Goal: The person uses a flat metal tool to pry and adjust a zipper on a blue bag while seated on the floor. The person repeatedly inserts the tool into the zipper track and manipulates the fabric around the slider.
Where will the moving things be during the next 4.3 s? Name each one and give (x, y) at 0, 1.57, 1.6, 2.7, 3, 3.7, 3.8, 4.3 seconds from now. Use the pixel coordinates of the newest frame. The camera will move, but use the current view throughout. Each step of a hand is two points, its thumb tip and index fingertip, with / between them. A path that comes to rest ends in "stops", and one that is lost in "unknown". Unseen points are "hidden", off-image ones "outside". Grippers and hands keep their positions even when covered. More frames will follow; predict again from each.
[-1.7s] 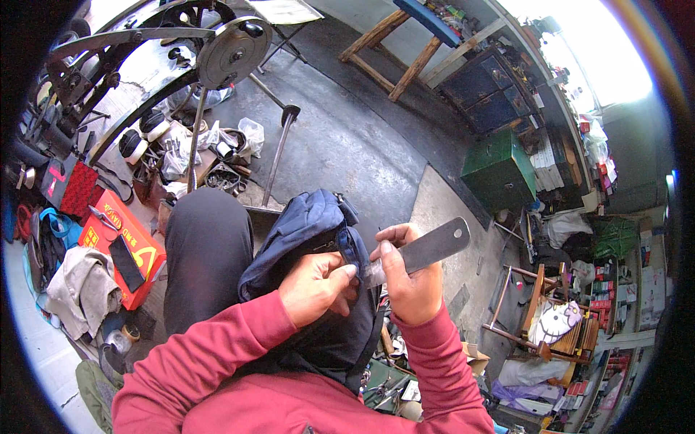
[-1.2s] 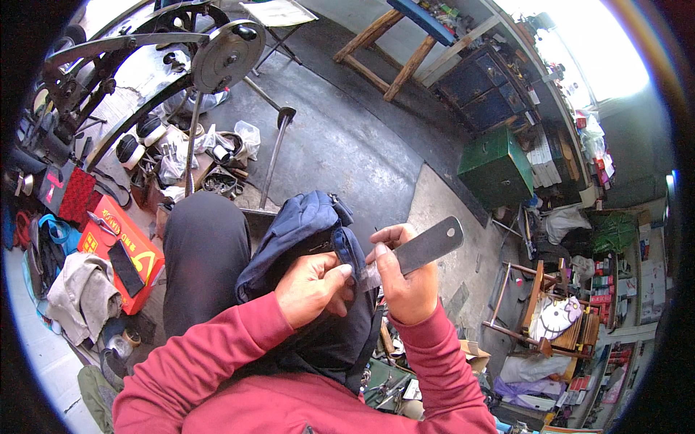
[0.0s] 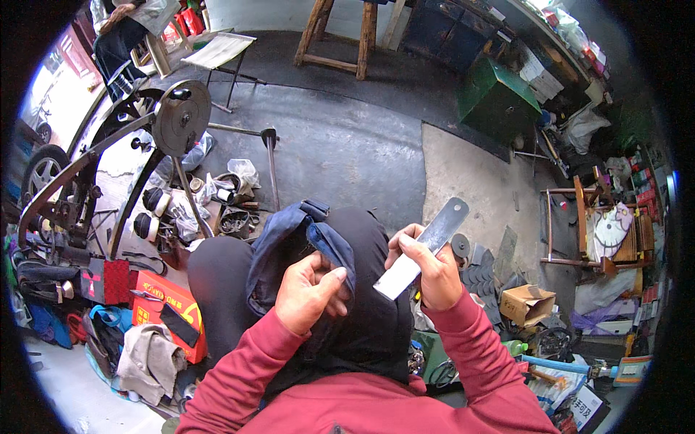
navy blue fabric bag: (295, 252) (325, 254) stops
flat metal blade tool: (422, 247) (446, 295) (446, 294) (455, 266) (446, 249) (435, 233) stops
left hand: (344, 270)/(343, 276) (397, 272)/(405, 285) (397, 272)/(405, 284) (397, 272)/(404, 283) (397, 271)/(408, 277) (394, 272)/(403, 282) (393, 272)/(402, 280) (386, 271)/(394, 282)
right hand: (402, 239)/(393, 245) (413, 280)/(414, 271) (413, 281)/(413, 271) (422, 266)/(414, 257) (416, 256)/(403, 252) (412, 252)/(403, 247) stops

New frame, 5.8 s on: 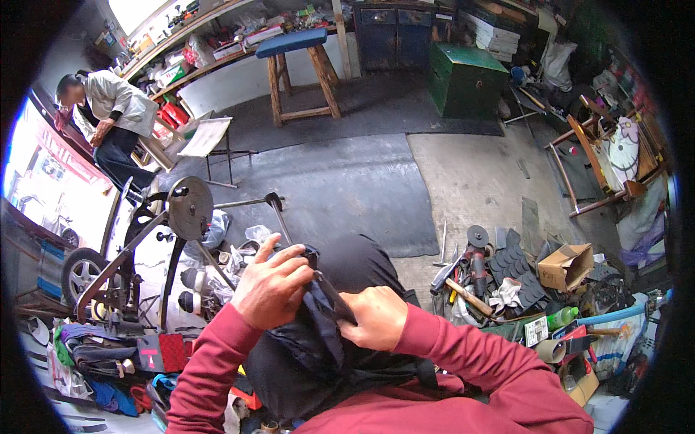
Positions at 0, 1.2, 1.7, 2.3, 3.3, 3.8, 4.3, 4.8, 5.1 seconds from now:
navy blue fabric bag: (317, 309) (302, 323) (305, 318) (301, 310) stops
flat metal blade tool: (337, 301) (340, 321) (344, 313) (338, 308) (359, 298) (360, 314) (360, 321) (360, 328) (357, 321)
left hand: (296, 289)/(307, 275) (317, 353)/(321, 342) (329, 344)/(312, 343) (321, 335)/(314, 330) (322, 328)/(324, 330) (325, 329)/(325, 331) (324, 331)/(322, 331) (319, 332)/(319, 336) (316, 335)/(316, 336)
right hand: (341, 324)/(344, 311) (326, 340)/(345, 342) (336, 332)/(339, 331) (326, 327)/(331, 326) (339, 304)/(348, 281) (338, 318)/(336, 307) (338, 324)/(334, 316) (337, 328)/(335, 320) (337, 324)/(335, 312)

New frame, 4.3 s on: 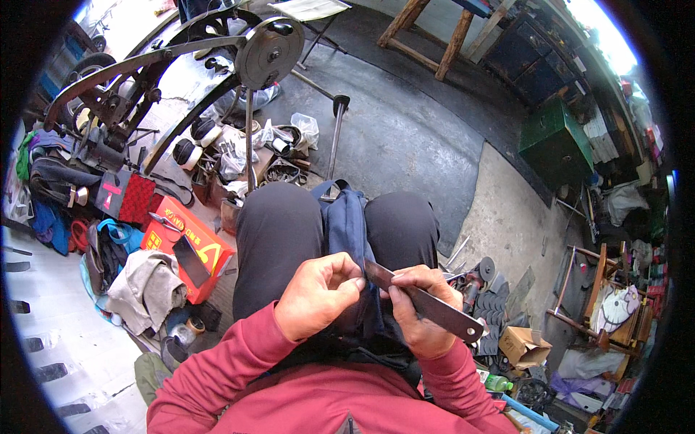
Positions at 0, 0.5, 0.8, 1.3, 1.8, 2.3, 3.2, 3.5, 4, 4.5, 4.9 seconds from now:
navy blue fabric bag: (350, 244) (350, 246) (350, 249) (349, 248) (350, 249) (353, 257) (359, 263) (351, 260) (375, 237) (430, 260) (332, 255)
flat metal blade tool: (424, 301) (417, 307) (419, 298) (411, 300) (413, 299) (418, 313) (426, 321) (436, 322) (406, 312) (436, 296) (458, 284)
left hand: (365, 284)/(362, 282) (360, 284)/(356, 286) (355, 285)/(353, 285) (351, 285)/(348, 287) (353, 291)/(348, 292) (357, 309)/(353, 309) (361, 323)/(357, 322) (377, 326)/(373, 323) (351, 291)/(378, 279) (412, 246)/(413, 227) (394, 279)/(386, 284)
right hand: (394, 288)/(398, 279) (389, 291)/(396, 283) (395, 288)/(400, 274) (384, 290)/(386, 278) (386, 286)/(389, 275) (394, 294)/(397, 285) (399, 303)/(400, 285) (410, 309)/(403, 284) (402, 318)/(385, 294) (564, 265)/(543, 233) (460, 263)/(442, 281)

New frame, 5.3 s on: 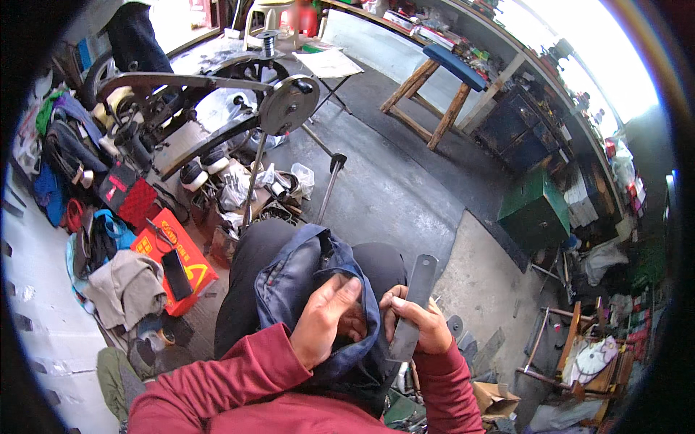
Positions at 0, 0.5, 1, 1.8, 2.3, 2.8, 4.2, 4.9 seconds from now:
navy blue fabric bag: (309, 284) (328, 318) (325, 274) (326, 276) (328, 273) (326, 270) (333, 251) (329, 281)
flat metal blade tool: (413, 308) (398, 271) (429, 241) (400, 218) (400, 219) (406, 227) (417, 227) (410, 252)
left hand: (358, 284)/(366, 295) (365, 256)/(373, 284) (372, 275)/(380, 288) (372, 274)/(379, 288) (369, 274)/(375, 287) (364, 273)/(368, 283) (381, 276)/(384, 286) (367, 291)/(370, 307)
right hand: (397, 297)/(384, 303) (378, 279)/(378, 284) (421, 239)/(412, 238) (386, 234)/(385, 222) (385, 241)/(385, 222) (388, 248)/(392, 228) (379, 246)/(393, 239) (376, 261)/(398, 255)

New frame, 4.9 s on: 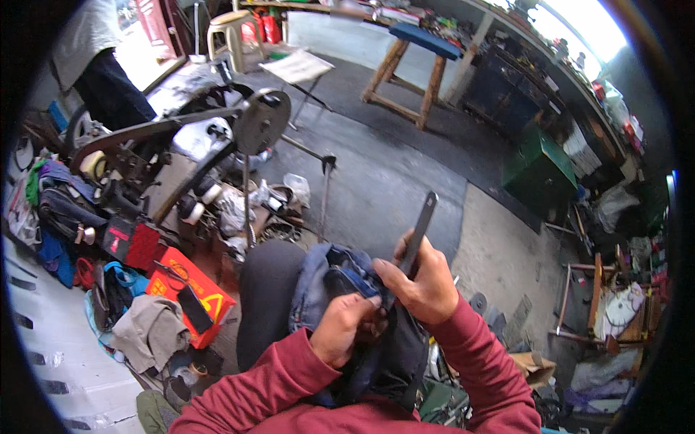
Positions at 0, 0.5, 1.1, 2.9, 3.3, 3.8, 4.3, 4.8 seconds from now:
navy blue fabric bag: (337, 293) (340, 292) (335, 293) (334, 287) (331, 289) (341, 300) (357, 304) (356, 305)
flat metal blade tool: (412, 250) (415, 240) (411, 245) (417, 249) (421, 268) (435, 278) (462, 288) (465, 289)
left hand: (376, 296)/(382, 311) (372, 295)/(371, 311) (373, 296)/(380, 308) (364, 287)/(374, 290) (364, 284)/(370, 299) (394, 320)/(382, 345) (415, 325)/(419, 345) (411, 321)/(416, 339)
right hand: (378, 266)/(400, 254) (390, 267)/(403, 257) (376, 263)/(398, 250) (368, 281)/(403, 271) (371, 298)/(405, 284) (395, 293)/(421, 282) (422, 297)/(438, 293) (427, 302)/(439, 296)

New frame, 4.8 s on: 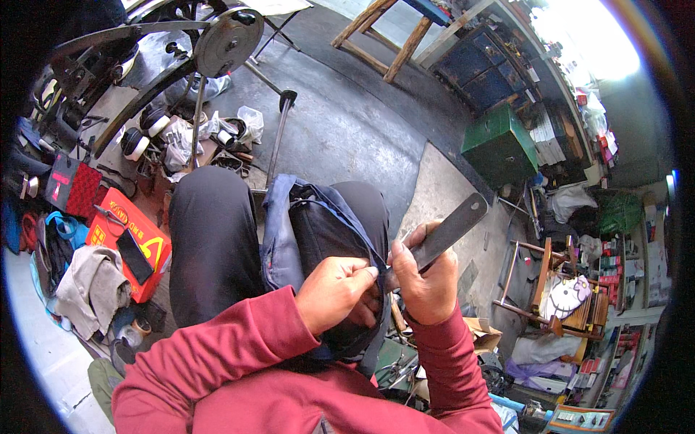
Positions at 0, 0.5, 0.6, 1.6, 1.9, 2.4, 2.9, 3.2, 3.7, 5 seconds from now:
flat metal blade tool: (438, 239) (425, 245) (423, 247) (420, 266) (423, 272) (422, 275) (423, 277) (427, 279) (455, 259) (451, 272)
left hand: (376, 268)/(380, 290) (367, 265)/(373, 286) (366, 264)/(373, 284) (358, 256)/(360, 275) (354, 252)/(357, 271) (363, 287)/(343, 310) (378, 294)/(348, 328) (375, 298)/(358, 324) (398, 281)/(391, 301) (384, 291)/(381, 312)
right hand: (396, 248)/(409, 243) (377, 260)/(401, 257) (375, 263)/(400, 259) (368, 284)/(396, 275) (370, 287)/(398, 280) (371, 290)/(398, 277) (376, 292)/(402, 279) (385, 290)/(405, 280) (427, 267)/(432, 257) (413, 277)/(423, 273)

